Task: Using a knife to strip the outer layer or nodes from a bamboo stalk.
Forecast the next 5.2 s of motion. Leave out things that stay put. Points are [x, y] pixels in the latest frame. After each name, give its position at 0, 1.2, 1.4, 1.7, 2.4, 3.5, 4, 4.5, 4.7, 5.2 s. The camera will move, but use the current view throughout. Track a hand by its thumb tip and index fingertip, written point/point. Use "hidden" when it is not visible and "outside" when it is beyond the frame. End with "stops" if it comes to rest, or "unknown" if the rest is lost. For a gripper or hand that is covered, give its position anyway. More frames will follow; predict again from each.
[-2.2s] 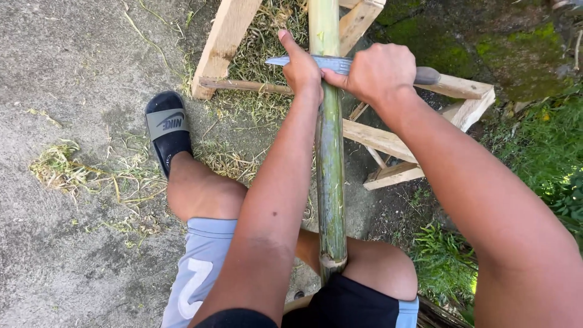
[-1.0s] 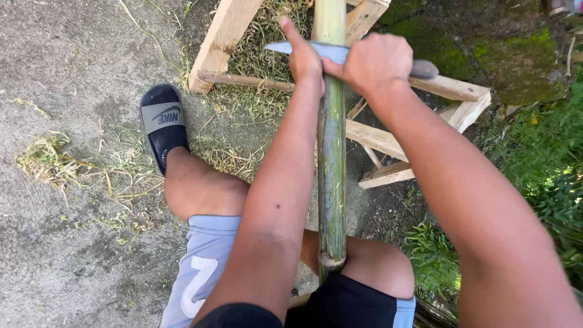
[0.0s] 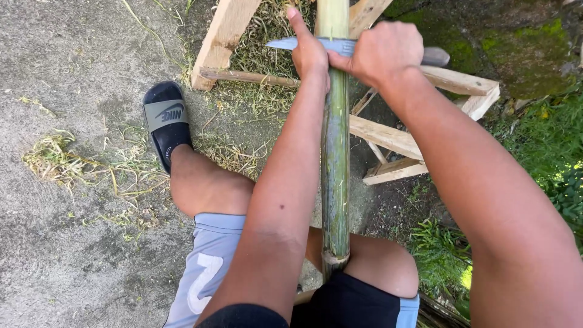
long knife with dark handle: [355, 49] [354, 31] [366, 32] [393, 104] [390, 133] [404, 132] [374, 64] [360, 60] [360, 61] [347, 48]
green bamboo stalk: [336, 120] [336, 116] [335, 111] [310, 102] [303, 91] [326, 111] [330, 111] [326, 112] stops
left hand: [290, 14]/[315, 45] [281, 16]/[311, 38] [288, 11]/[317, 24] [330, 16]/outside [315, 98]/[282, 72] [346, 107]/[319, 98] [340, 95]/[327, 80] [305, 68]/[315, 70] [309, 65]/[318, 74] [297, 65]/[316, 78]
right hand: [325, 62]/[374, 57] [323, 48]/[366, 27] [352, 37]/[379, 63] [369, 102]/[368, 131] [393, 110]/[389, 124] [368, 152]/[363, 166] [339, 74]/[388, 83] [327, 77]/[382, 73] [325, 75]/[382, 71] [311, 70]/[367, 66]

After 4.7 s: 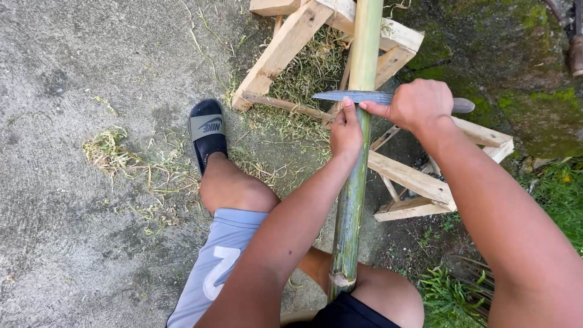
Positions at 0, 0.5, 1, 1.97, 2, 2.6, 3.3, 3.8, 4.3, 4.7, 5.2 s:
long knife with dark handle: [392, 99] [382, 88] [388, 99] [385, 104] [383, 104] [391, 104] [381, 110] [385, 112] [377, 111] [378, 106] [392, 114]
left hand: [348, 98]/[352, 107] [338, 97]/[351, 111] [350, 95]/[349, 111] [353, 95]/[348, 113] [354, 94]/[348, 113] [362, 92]/[347, 99] [359, 89]/[352, 110] [366, 94]/[345, 110] [363, 94]/[348, 112] [362, 93]/[339, 113] [362, 100]/[349, 105]
right hand: [361, 107]/[409, 110] [350, 102]/[396, 104] [357, 103]/[401, 112] [362, 107]/[397, 121] [362, 106]/[396, 120] [369, 107]/[402, 123] [367, 107]/[389, 129] [371, 113]/[392, 129] [368, 111]/[383, 135] [365, 105]/[384, 126] [376, 114]/[399, 134]

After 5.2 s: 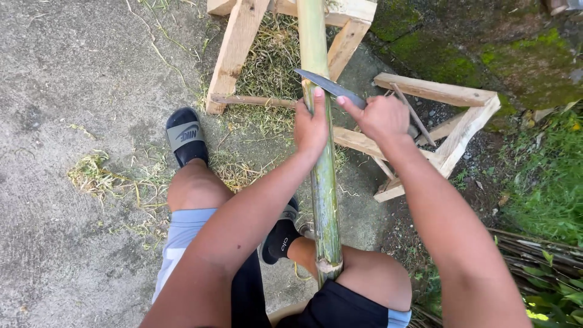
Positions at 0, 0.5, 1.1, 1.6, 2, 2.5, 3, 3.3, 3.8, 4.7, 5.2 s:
long knife with dark handle: [355, 100] [331, 83] [345, 96] [355, 85] [355, 84] [341, 91] [348, 92] [327, 83] [347, 87] [358, 88] [361, 81]
left hand: [318, 91]/[312, 97] [312, 85]/[311, 104] [314, 89]/[311, 92] [309, 90]/[311, 95] [310, 91]/[317, 103] [309, 85]/[316, 98] [312, 89]/[311, 103] [310, 84]/[309, 107] [316, 86]/[310, 97] [312, 92]/[311, 101] [312, 91]/[315, 105]
right hand: [337, 103]/[368, 118] [318, 83]/[342, 102] [325, 103]/[359, 107] [327, 99]/[374, 96] [324, 98]/[373, 91] [322, 95]/[358, 113] [325, 98]/[364, 103] [319, 87]/[341, 115] [327, 94]/[362, 102] [332, 101]/[375, 98] [327, 96]/[378, 88]

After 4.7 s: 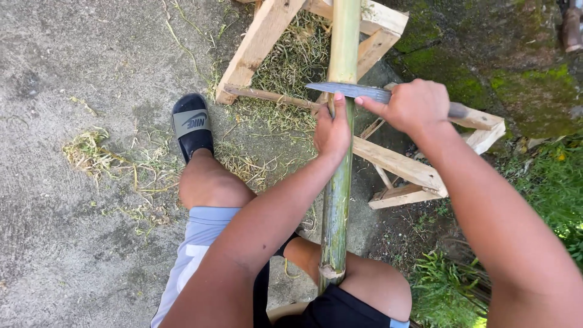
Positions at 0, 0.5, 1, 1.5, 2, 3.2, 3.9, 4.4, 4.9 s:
long knife with dark handle: [385, 96] [390, 89] [364, 103] [384, 99] [390, 128] [397, 180] [428, 169] [394, 168] [391, 117]
left hand: [338, 94]/[331, 101] [337, 92]/[333, 105] [330, 83]/[341, 100] [335, 86]/[335, 104] [330, 82]/[330, 92] [362, 121]/[339, 110] [357, 114]/[342, 64] [342, 97]/[339, 97] [341, 102]/[323, 91]
right hand: [358, 105]/[398, 107] [354, 100]/[405, 99] [344, 101]/[383, 120] [353, 101]/[399, 113] [407, 126]/[376, 159] [384, 184]/[376, 202] [411, 168]/[400, 190] [380, 173]/[384, 191] [366, 116]/[401, 133]

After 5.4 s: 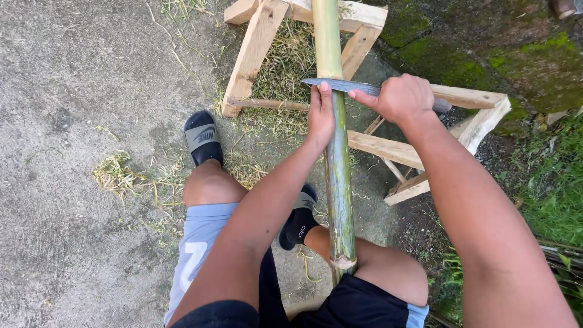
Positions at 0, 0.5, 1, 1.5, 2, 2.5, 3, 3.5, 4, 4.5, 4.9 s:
long knife with dark handle: [376, 92] [365, 97] [368, 97] [363, 98] [360, 100] [387, 84] [384, 86] [366, 94] [363, 96] [374, 96] [373, 86]
left hand: [324, 85]/[322, 79] [323, 77]/[324, 80] [318, 79]/[326, 77] [321, 77]/[324, 86] [317, 82]/[336, 83] [325, 84]/[330, 81] [324, 81]/[339, 88] [318, 78]/[339, 85] [319, 79]/[337, 93] [320, 81]/[338, 91] [320, 82]/[333, 88]
right hand: [350, 97]/[391, 103] [344, 96]/[375, 113] [345, 98]/[378, 111] [341, 97]/[375, 116] [355, 100]/[373, 126] [357, 93]/[401, 94] [352, 94]/[395, 98] [345, 97]/[382, 115] [340, 96]/[379, 112] [351, 97]/[386, 110] [352, 93]/[390, 102]

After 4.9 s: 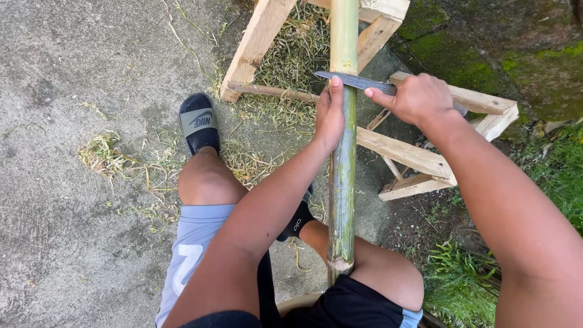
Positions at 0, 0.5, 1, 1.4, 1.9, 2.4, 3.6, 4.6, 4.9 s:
long knife with dark handle: [389, 90] [359, 90] [378, 90] [430, 153] [429, 186] [383, 115] [395, 92] [445, 185] [403, 107]
green bamboo stalk: [343, 128] [345, 131] [345, 126] [344, 122] [341, 139] [342, 130] [345, 137] [353, 134] [347, 135]
left hand: [334, 80]/[344, 86] [331, 77]/[350, 98] [336, 73]/[344, 93] [355, 53]/[345, 66] [383, 131]/[367, 131] [325, 77]/[340, 73] [335, 82]/[339, 80] [378, 115]/[344, 111] [370, 107]/[334, 89]
right hand: [366, 96]/[404, 108] [356, 94]/[368, 124] [360, 95]/[388, 113] [446, 152]/[405, 182] [451, 184]/[411, 201] [370, 113]/[387, 133] [397, 79]/[387, 115] [441, 197]/[438, 218] [387, 108]/[412, 127]

